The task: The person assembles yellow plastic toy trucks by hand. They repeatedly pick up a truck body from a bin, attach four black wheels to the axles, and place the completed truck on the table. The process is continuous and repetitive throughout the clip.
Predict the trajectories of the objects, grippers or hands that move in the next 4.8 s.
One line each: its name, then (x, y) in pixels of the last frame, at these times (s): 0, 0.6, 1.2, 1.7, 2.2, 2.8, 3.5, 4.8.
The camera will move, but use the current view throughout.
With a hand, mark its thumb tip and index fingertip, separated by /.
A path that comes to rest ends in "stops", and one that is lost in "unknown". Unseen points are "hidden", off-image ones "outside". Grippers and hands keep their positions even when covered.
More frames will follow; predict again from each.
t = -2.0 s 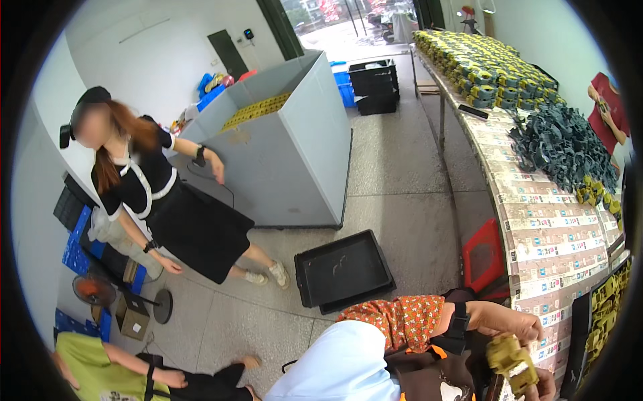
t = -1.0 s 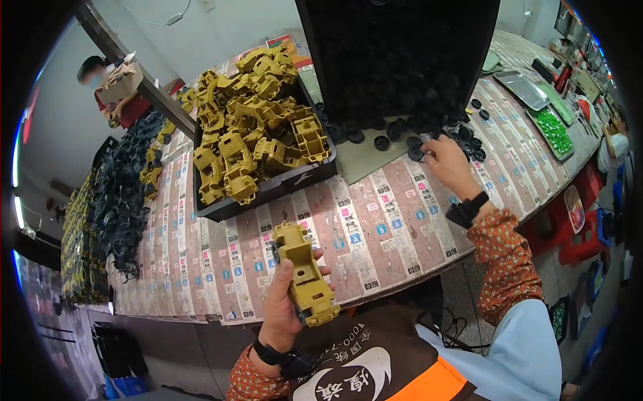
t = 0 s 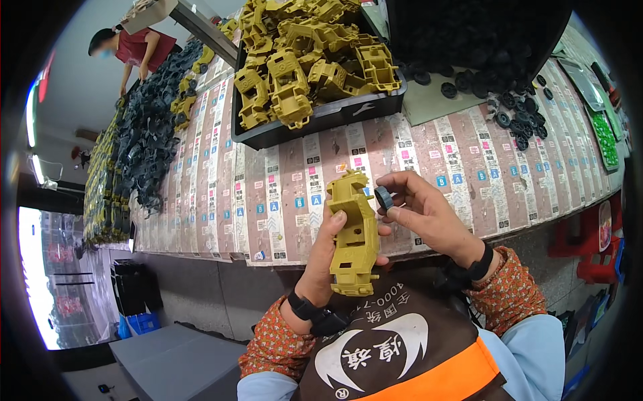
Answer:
yellow toy truck body: (353, 234) (370, 237) (376, 246) (331, 215) (318, 204) (309, 212) (209, 158) (180, 103)
black toy wheel: (383, 198) (387, 200) (392, 209) (330, 176) (313, 165) (257, 154) (225, 149) hidden
black toy wheel: hidden hidden hidden (448, 94) (370, 214) (355, 222) hidden hidden
left hand: (341, 212)/(352, 195) (372, 225)/(352, 191) (382, 235)/(364, 196) (329, 203)/(335, 191) (316, 189)/(319, 177) (316, 202)/(283, 185) (191, 151)/(206, 146) (279, 174)/(312, 166)
right hand: (390, 212)/(381, 184) (394, 218)/(385, 190) (407, 219)/(390, 203) (451, 93)/(449, 79) (376, 224)/(366, 205) (380, 255)/(359, 213) (410, 227)/(395, 219) (508, 127)/(508, 112)

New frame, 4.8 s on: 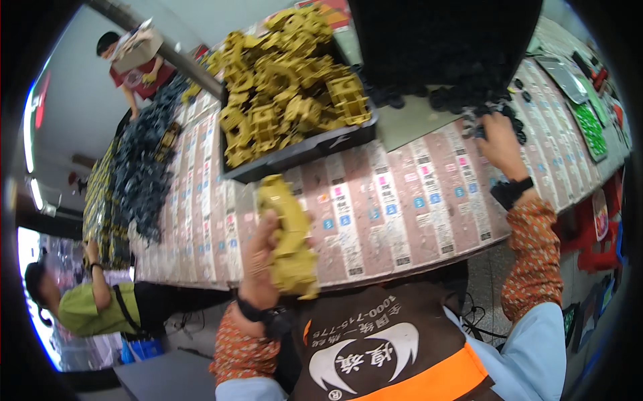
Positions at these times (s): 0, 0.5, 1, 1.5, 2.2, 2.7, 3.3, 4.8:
yellow toy truck body: (288, 238) (347, 260) (362, 264) (382, 261) (347, 224) (343, 227) (345, 229) (385, 193)
black toy wheel: (481, 130) (363, 216) (374, 228) (362, 208) (344, 180) (339, 185) (342, 191) (357, 204)
black toy wheel: hidden hidden hidden hidden (496, 152) (384, 236) (381, 239) (416, 222)
left hand: (261, 212)/(292, 201) (347, 237)/(333, 202) (375, 254)/(346, 212) (399, 258)/(382, 210) (335, 204)/(352, 197) (346, 211)/(346, 197) (355, 216)/(342, 200) (327, 220)/(348, 185)
right hand: (484, 137)/(483, 123) (374, 232)/(360, 200) (385, 253)/(370, 213) (406, 253)/(391, 211) (490, 152)/(499, 143) (385, 243)/(378, 227) (387, 248)/(379, 225) (429, 199)/(425, 187)

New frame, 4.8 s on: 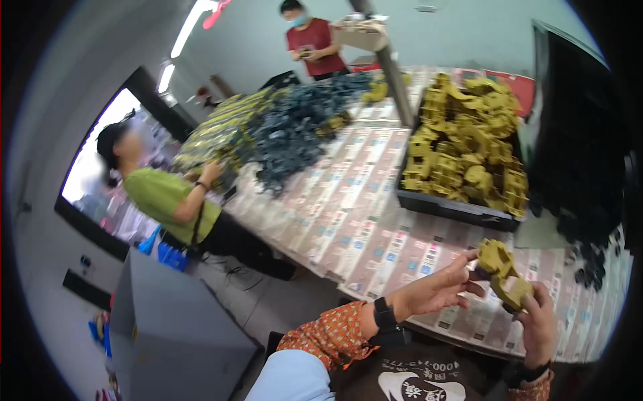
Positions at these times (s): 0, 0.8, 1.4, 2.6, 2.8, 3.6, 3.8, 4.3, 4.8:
yellow toy truck body: (503, 275) (452, 290) (451, 294) (463, 293) (466, 293) (450, 284) (448, 285) (444, 297) (450, 300)
black toy wheel: (481, 273) hidden hidden (457, 271) (460, 269) hidden hidden hidden hidden
black toy wheel: (510, 307) hidden hidden (441, 322) (442, 320) hidden hidden hidden (433, 330)
bunch of black toy wheels: hidden (578, 265) (574, 271) (538, 253) (533, 257) (543, 262) stops
left hand: (467, 272)/(482, 255) (462, 280)/(451, 257) (460, 286)/(448, 261) (471, 288)/(464, 263) (474, 286)/(468, 262) (441, 256)/(463, 259) (441, 259)/(459, 261) (439, 271)/(452, 273) (449, 277)/(458, 280)
right hand: (525, 295)/(526, 285) (611, 237)/(616, 228) (589, 266)/(595, 252) (554, 241)/(556, 217) (544, 260)/(541, 236) unknown

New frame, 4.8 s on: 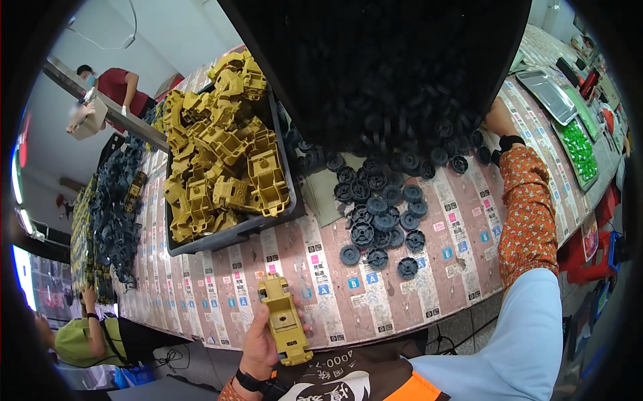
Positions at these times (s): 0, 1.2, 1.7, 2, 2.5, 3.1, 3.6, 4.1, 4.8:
yellow toy truck body: (284, 320) (273, 303) (252, 317) (253, 327) (276, 318) (266, 326) (226, 338) (246, 326) (239, 321)
black toy wheel: hidden (235, 288) hidden hidden hidden (230, 322) hidden hidden (201, 314)
black toy wheel: (282, 357) (271, 344) hidden hidden hidden hidden hidden hidden hidden
black toy wheel: hidden (396, 295) (148, 389) (156, 374) hidden hidden (184, 340) (190, 337) (176, 339)
black toy wheel: hidden hidden hidden hidden hidden hidden hidden (355, 251) (266, 345)
left hand: (262, 304)/(286, 292) (232, 295)/(263, 277) (220, 312)/(248, 297) (221, 325)/(237, 302) (258, 321)/(239, 290) (246, 333)/(224, 302) (204, 336)/(217, 315) (218, 323)/(238, 303) (223, 326)/(209, 298)
right hand: (481, 111)/(476, 97) (453, 255)/(447, 234) (285, 316)/(270, 289) (254, 319)/(237, 294) (275, 323)/(247, 296) (251, 347)/(236, 322) (398, 252)/(391, 244) (369, 257)/(353, 243) (276, 357)/(262, 333)

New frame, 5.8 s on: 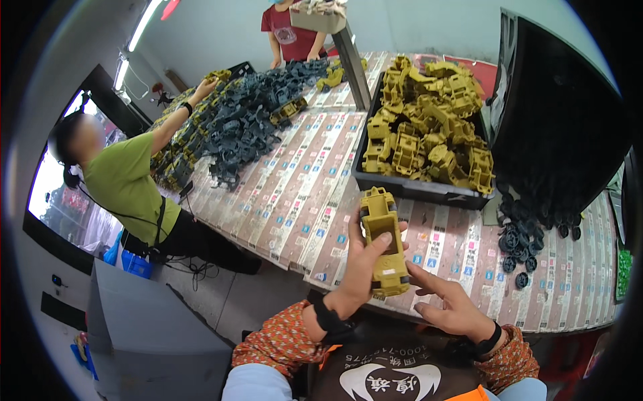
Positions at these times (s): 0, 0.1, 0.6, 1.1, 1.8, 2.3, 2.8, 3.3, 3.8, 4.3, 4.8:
yellow toy truck body: (384, 243) (370, 237) (317, 216) (278, 129) (292, 129) stops
yellow toy truck body: hidden hidden hidden hidden (384, 124) (376, 103) (357, 232) (403, 273) (408, 281) (403, 287) (412, 297)
black toy wheel: (407, 271) (392, 267) hidden hidden hidden hidden hidden hidden hidden hidden hidden
black toy wheel: hidden hidden hidden hidden hidden hidden (506, 262) (506, 265) (483, 282) (457, 282) (439, 276)
left hand: (388, 236)/(371, 203) (372, 225)/(369, 205) (312, 203)/(322, 207) (278, 141)/(265, 143) (388, 148)/(378, 120) (389, 116)/(354, 88) (348, 205)/(384, 207) (398, 245)/(419, 249) (403, 257)/(420, 268) (398, 259)/(418, 273) (426, 295)/(415, 263)
right hand: (423, 306)/(412, 264) (434, 294)/(424, 264) (475, 296)/(470, 285) (477, 296)/(471, 291) (475, 295)/(471, 288) (476, 295)/(472, 287) (529, 278)/(527, 269) (506, 273)/(510, 262) (490, 283)/(494, 263) (458, 296)/(459, 270) (440, 289)/(444, 263)

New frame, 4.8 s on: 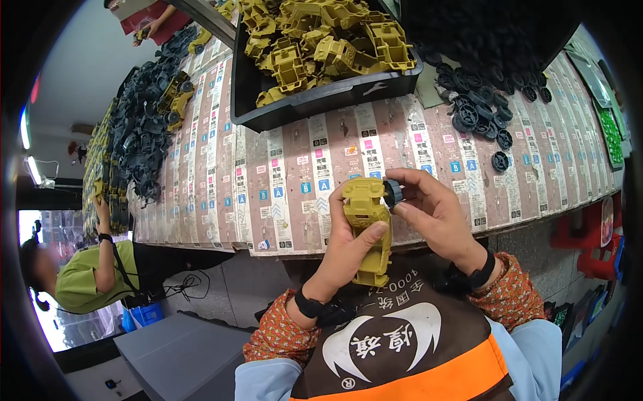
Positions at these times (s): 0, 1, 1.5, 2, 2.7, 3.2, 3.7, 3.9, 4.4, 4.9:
yellow toy truck body: (368, 231) (359, 223) (341, 211) (331, 204) (329, 205) (338, 199) (346, 183) (353, 183) (380, 182) (353, 199)
black toy wheel: (392, 192) (374, 176) (341, 162) (319, 157) (319, 164) hidden hidden hidden hidden hidden
black toy wheel: hidden (460, 120) (444, 157) (373, 210) (370, 218) hidden hidden hidden hidden hidden
left hand: (383, 223)/(356, 185) (373, 206)/(353, 178) (332, 188)/(348, 174) (327, 185)/(327, 169) (334, 190)/(320, 171) (346, 189)/(320, 169) (355, 172)/(324, 147) (361, 172)/(338, 146) (292, 199)/(346, 163) (343, 179)/(355, 160)
right hand: (399, 209)/(390, 175) (469, 138)/(463, 114) (442, 174)/(435, 147) (383, 209)/(375, 206) (383, 243)/(369, 220) (394, 253)/(373, 218) (397, 250)/(371, 202) (405, 222)/(384, 186) (424, 194)/(424, 174) (479, 129)/(470, 111)

